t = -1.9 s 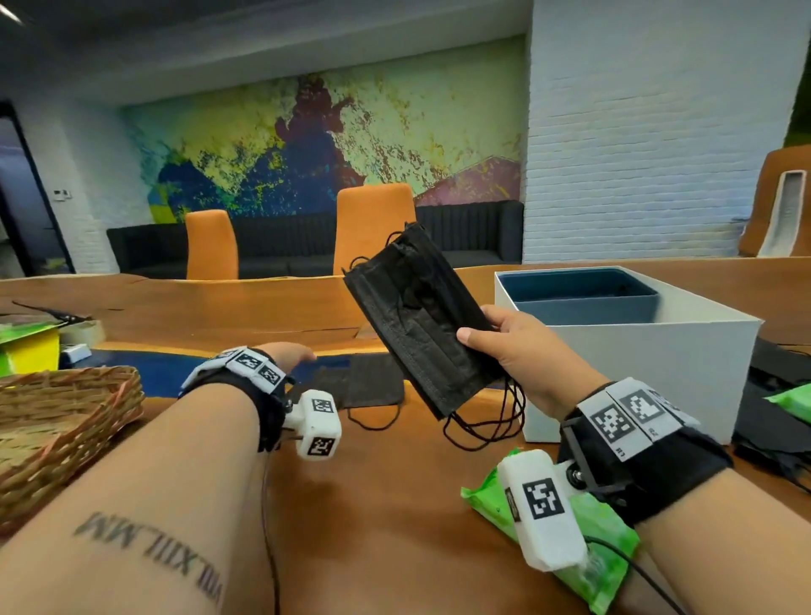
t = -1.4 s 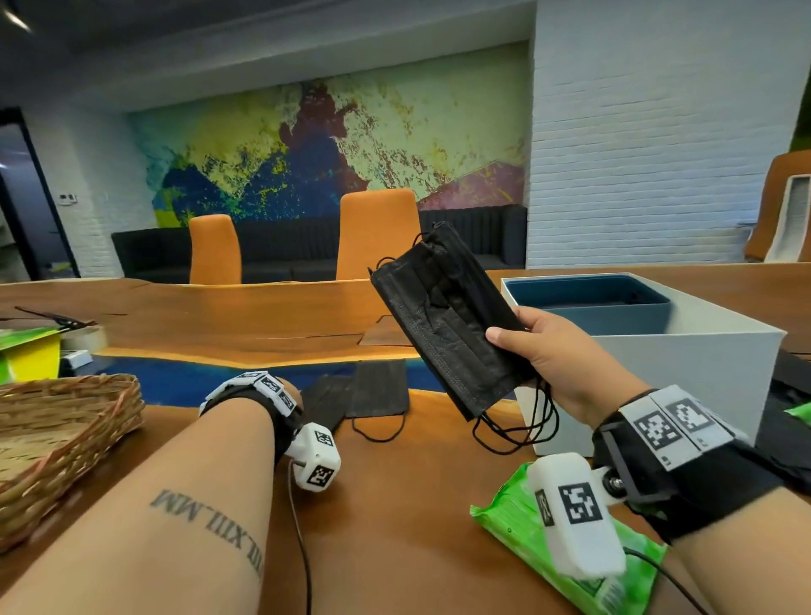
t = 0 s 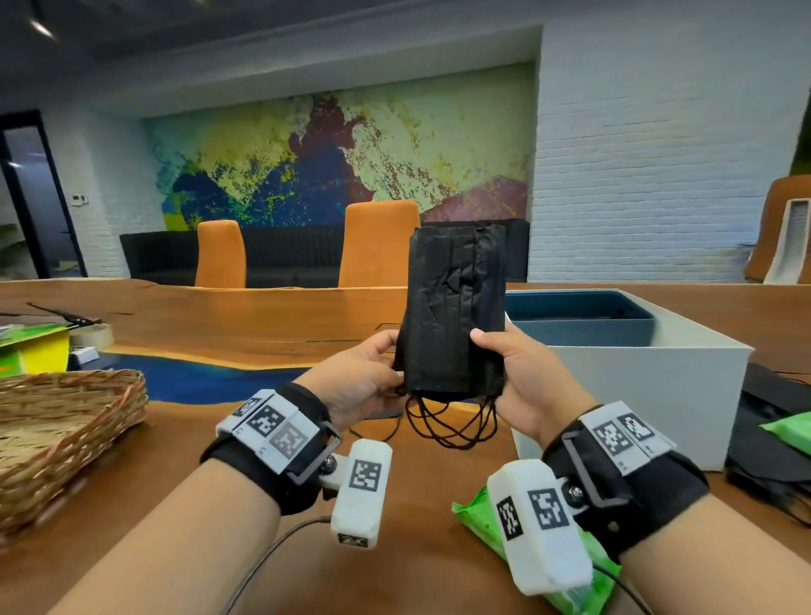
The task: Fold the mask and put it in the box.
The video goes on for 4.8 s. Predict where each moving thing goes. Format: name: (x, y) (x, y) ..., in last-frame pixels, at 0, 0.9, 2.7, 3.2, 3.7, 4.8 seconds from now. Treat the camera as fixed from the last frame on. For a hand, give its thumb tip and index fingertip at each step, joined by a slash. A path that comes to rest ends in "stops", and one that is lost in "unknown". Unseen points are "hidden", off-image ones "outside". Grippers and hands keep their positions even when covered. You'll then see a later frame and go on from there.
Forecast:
stack of black face masks: (455, 311) (517, 294) (490, 306) (488, 309) (492, 313) (496, 344)
black face mask: (377, 385) (377, 385) (377, 385) (377, 385) (397, 379) (508, 262)
left hand: (407, 387)/(426, 347) (375, 317)/(398, 299) (374, 370)/(369, 373) unknown
right hand: (469, 332)/(454, 315) (532, 317)/(526, 298) (509, 317)/(498, 300) (508, 317)/(499, 302) (511, 319)/(505, 303) (506, 320)/(502, 297)

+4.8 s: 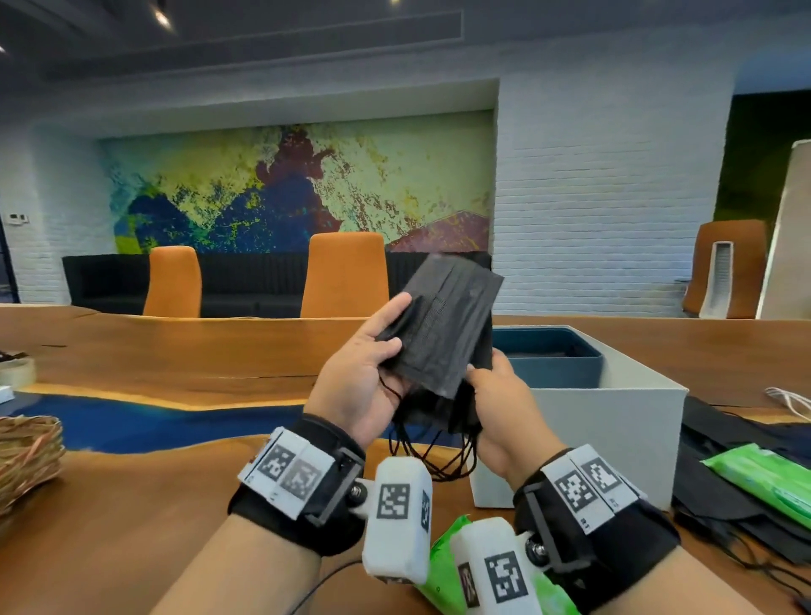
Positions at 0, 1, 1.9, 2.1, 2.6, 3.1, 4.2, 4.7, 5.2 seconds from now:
stack of black face masks: (450, 387) (454, 344) (382, 447) (391, 445) (352, 355) (497, 311) (526, 293) (519, 336) (522, 350)
left hand: (400, 338)/(417, 295) (410, 378)/(425, 332) (386, 420)/(391, 385) (410, 422)/(408, 389) (328, 326)/(348, 327) (426, 312)/(424, 304) (473, 361)/(466, 370) (480, 368)/(490, 377) (486, 362)/(489, 362)
right hand: (460, 362)/(456, 338) (464, 351)/(463, 328) (379, 449)/(386, 406) (376, 455)/(391, 407) (404, 413)/(400, 399) (566, 322)/(565, 327) (584, 298)/(580, 302) (575, 341)/(579, 336) (575, 278)/(584, 285)

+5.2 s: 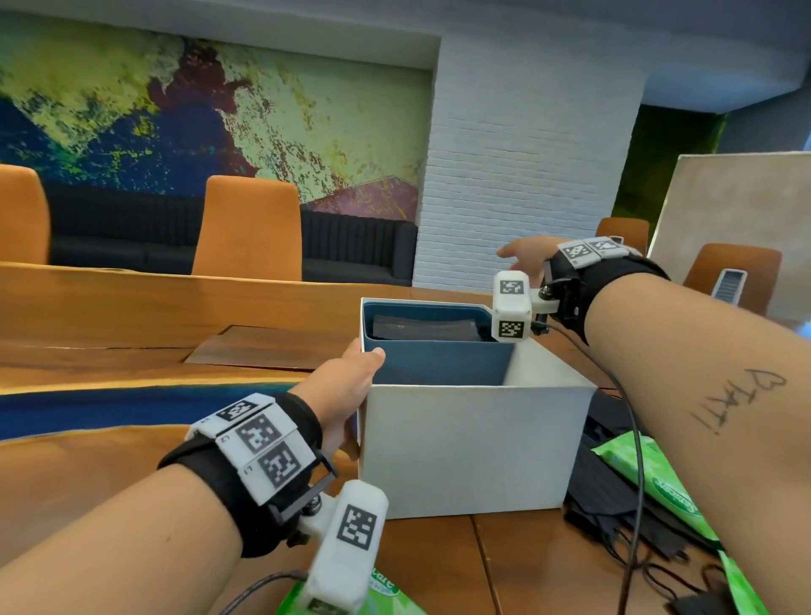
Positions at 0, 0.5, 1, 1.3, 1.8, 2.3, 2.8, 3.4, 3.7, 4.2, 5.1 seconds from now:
black face mask: hidden outside outside outside outside (693, 614) (655, 466) (567, 500) (547, 498) (572, 502) (535, 471)
left hand: (385, 347)/(391, 345) (395, 326)/(374, 299) (701, 576)/(676, 596) outside outside (688, 498)/(712, 526) (647, 370)/(653, 364) (550, 407)/(575, 403) (543, 415)/(558, 406) (594, 459)/(592, 461) (545, 430)/(548, 432)
right hand: (493, 255)/(501, 264) (661, 271)/(651, 300) outside outside outside outside outside outside outside outside outside

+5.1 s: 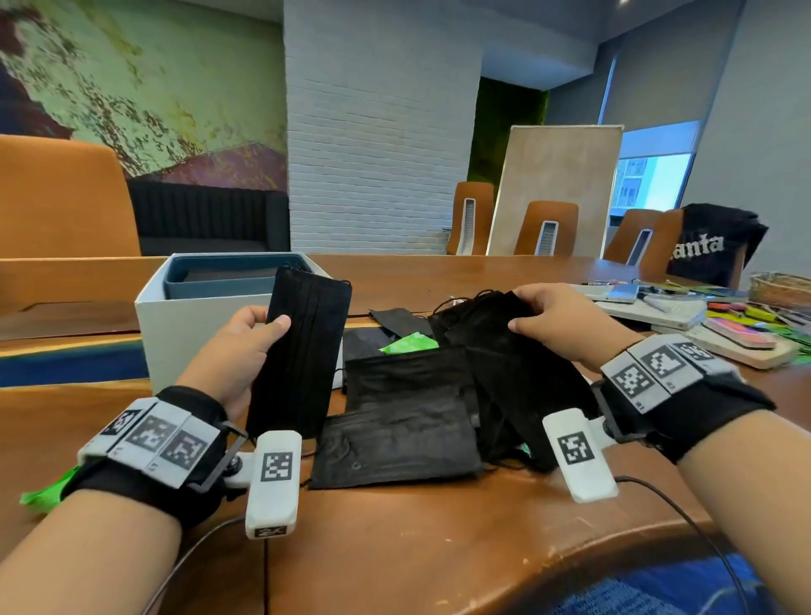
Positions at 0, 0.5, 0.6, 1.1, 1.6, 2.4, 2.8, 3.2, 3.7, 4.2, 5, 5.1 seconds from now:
black face mask: (300, 355) (296, 338) (296, 344) (244, 363) (230, 395) (236, 408) (216, 401) (251, 399) (260, 408) (223, 365) stops
bunch of black face masks: (517, 370) (461, 298) (425, 310) (325, 343) (304, 382) (278, 396) (294, 343) (253, 393) hidden hidden hidden hidden
pair of black face masks: (399, 434) (399, 434) (399, 434) (399, 434) (399, 434) (399, 434) (399, 434) (399, 434) (399, 434) (338, 484) (344, 445) (349, 450)
left hand: (287, 317)/(292, 319) (277, 290)/(295, 293) (282, 286)/(301, 293) (245, 296)/(268, 297) (244, 322)/(288, 328) (268, 371)/(285, 342) (228, 365)/(290, 351) (273, 377)/(283, 347) (273, 393)/(273, 367) (220, 343)/(224, 321) stops
right hand: (510, 321)/(492, 304) (486, 250)/(470, 226) (449, 258)/(432, 236) (362, 280)/(338, 263) (317, 324)/(314, 307) (316, 374)/(327, 357) (335, 337)/(351, 331) (295, 377)/(310, 372) (372, 386)/(390, 390) (383, 457)/(395, 440) (401, 394)/(403, 396) (399, 401)/(404, 402)

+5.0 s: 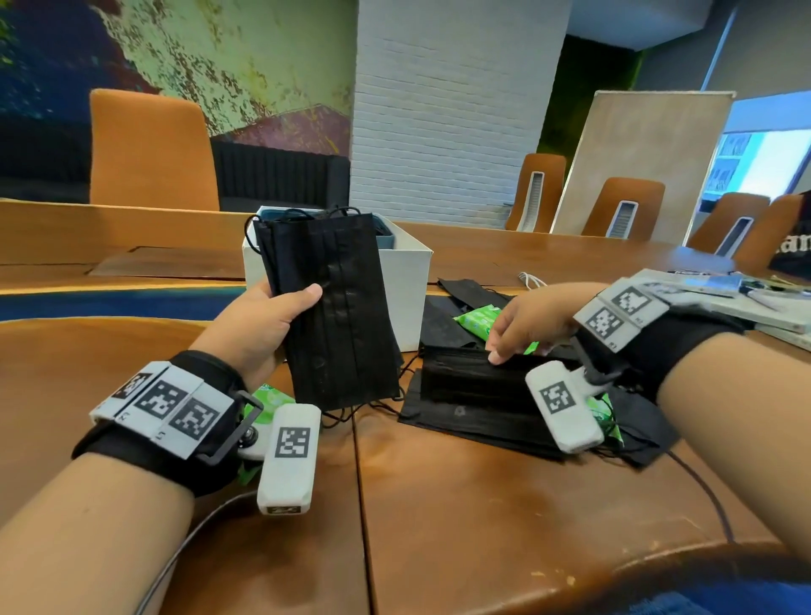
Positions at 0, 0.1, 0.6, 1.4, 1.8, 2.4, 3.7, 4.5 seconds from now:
black face mask: (333, 311) (333, 311) (337, 315) (307, 308) (331, 319) (362, 334) (377, 314) (391, 328)
pair of black face masks: (479, 399) (469, 406) (454, 403) (510, 253) (423, 242) (402, 300) hidden hidden
left hand: (321, 289)/(327, 273) (321, 289)/(327, 273) (324, 291)/(329, 277) (296, 269)/(303, 259) (325, 277)/(329, 267) (393, 299)/(382, 273) (388, 305)/(380, 277) (397, 332)/(389, 290)
right hand: (488, 363)/(490, 365) (483, 370)/(485, 371) (473, 390)/(473, 382) (516, 261)/(500, 253) (432, 262)/(411, 242) (397, 302)/(383, 287) (386, 288)/(371, 274) (434, 253)/(398, 238)

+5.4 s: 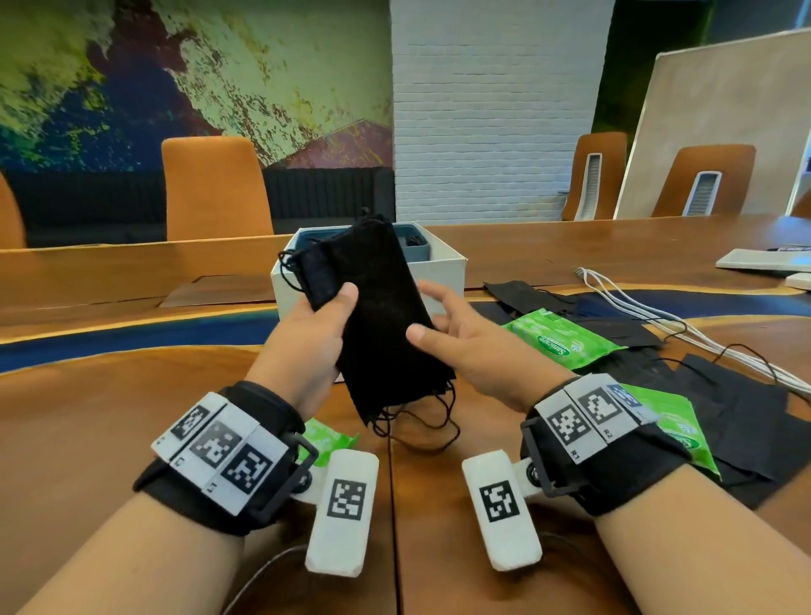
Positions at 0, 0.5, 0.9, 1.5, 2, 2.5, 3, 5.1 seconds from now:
black face mask: (376, 320) (316, 258) (337, 198) (353, 161) (361, 228) (360, 244) stops
left hand: (352, 279)/(364, 276) (252, 235)/(295, 241) (245, 175)/(294, 195) (294, 263)/(301, 269) (297, 273)/(308, 273) (299, 272)/(305, 268) (293, 200)/(299, 188) (670, 368)/(635, 346)
right hand: (404, 327)/(409, 280) (380, 302)/(386, 280) (411, 217)/(405, 213) (414, 158)/(406, 160) (400, 210)/(409, 225) (395, 171)/(405, 178) (500, 89)/(497, 102) (742, 365)/(769, 364)

